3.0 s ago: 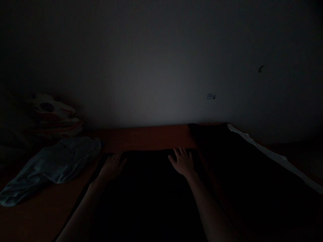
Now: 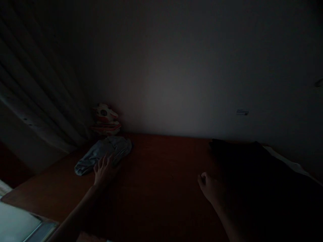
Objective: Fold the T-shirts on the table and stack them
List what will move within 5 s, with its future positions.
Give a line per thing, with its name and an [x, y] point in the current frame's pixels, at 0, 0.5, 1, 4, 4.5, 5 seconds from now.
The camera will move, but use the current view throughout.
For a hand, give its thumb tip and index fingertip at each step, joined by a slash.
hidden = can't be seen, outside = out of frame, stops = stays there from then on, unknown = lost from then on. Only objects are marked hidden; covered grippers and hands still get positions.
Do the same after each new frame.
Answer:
gray T-shirt: [103, 152] [109, 141] [168, 175] [172, 173] [171, 176] [171, 177]
left hand: [118, 164]/[114, 155] [95, 126]/[97, 127] [171, 149]/[172, 143] [136, 150]/[141, 149] [161, 165]/[159, 158] [162, 169]/[159, 158]
right hand: [200, 175]/[201, 181] [200, 175]/[202, 181] [192, 182]/[201, 161] unknown

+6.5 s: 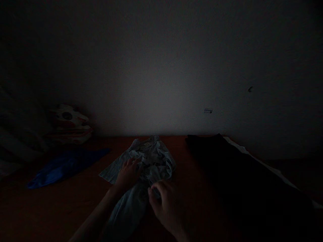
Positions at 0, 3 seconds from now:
gray T-shirt: [142, 173] [154, 181]
left hand: [140, 168]/[141, 160] [102, 208]/[114, 192]
right hand: [151, 191]/[148, 190] [195, 219]/[190, 198]

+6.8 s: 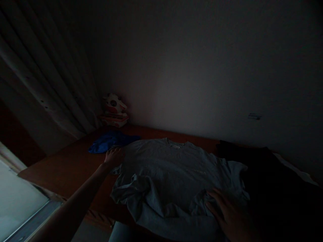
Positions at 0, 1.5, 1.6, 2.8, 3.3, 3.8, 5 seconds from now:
gray T-shirt: [174, 183] [176, 184] [175, 184] [181, 184] [179, 183] [178, 182] [167, 180]
left hand: [126, 154]/[126, 152] [138, 170]/[140, 169] [137, 172]/[139, 171] [153, 151]/[153, 147] [150, 152]/[153, 149] [147, 151]/[150, 149] [154, 151]/[157, 146]
right hand: [208, 203]/[206, 194] [192, 172]/[195, 176] [186, 166]/[187, 169] [168, 158]/[166, 156] [147, 179]/[147, 171] [147, 171]/[146, 174] [167, 155]/[167, 159]

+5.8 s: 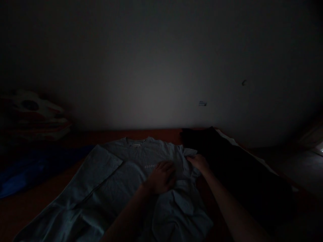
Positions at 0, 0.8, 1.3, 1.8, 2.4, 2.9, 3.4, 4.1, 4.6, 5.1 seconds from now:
gray T-shirt: [129, 188] [125, 190] [124, 192] [123, 191] [122, 188] [128, 181] [131, 185] [128, 183] [132, 191] [134, 199]
left hand: [175, 180]/[177, 171] [173, 164]/[176, 162] [169, 167]/[160, 152] [163, 162]/[164, 158] [172, 145]/[168, 150] [172, 138]/[168, 138] unknown

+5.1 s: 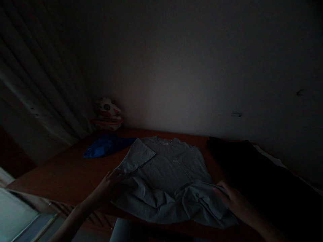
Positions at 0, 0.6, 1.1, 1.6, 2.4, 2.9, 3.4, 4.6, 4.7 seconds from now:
gray T-shirt: [167, 180] [164, 186] [164, 179] [166, 178] [166, 181] [166, 179] [168, 160] [166, 178] [166, 180]
right hand: [215, 189]/[215, 189] [261, 218]/[253, 209] [235, 181]/[230, 181] [228, 181]/[225, 179] [232, 199]/[230, 196] [239, 207]/[237, 206] [217, 152]/[217, 150] [203, 156]/[204, 151] [201, 173]/[199, 164]

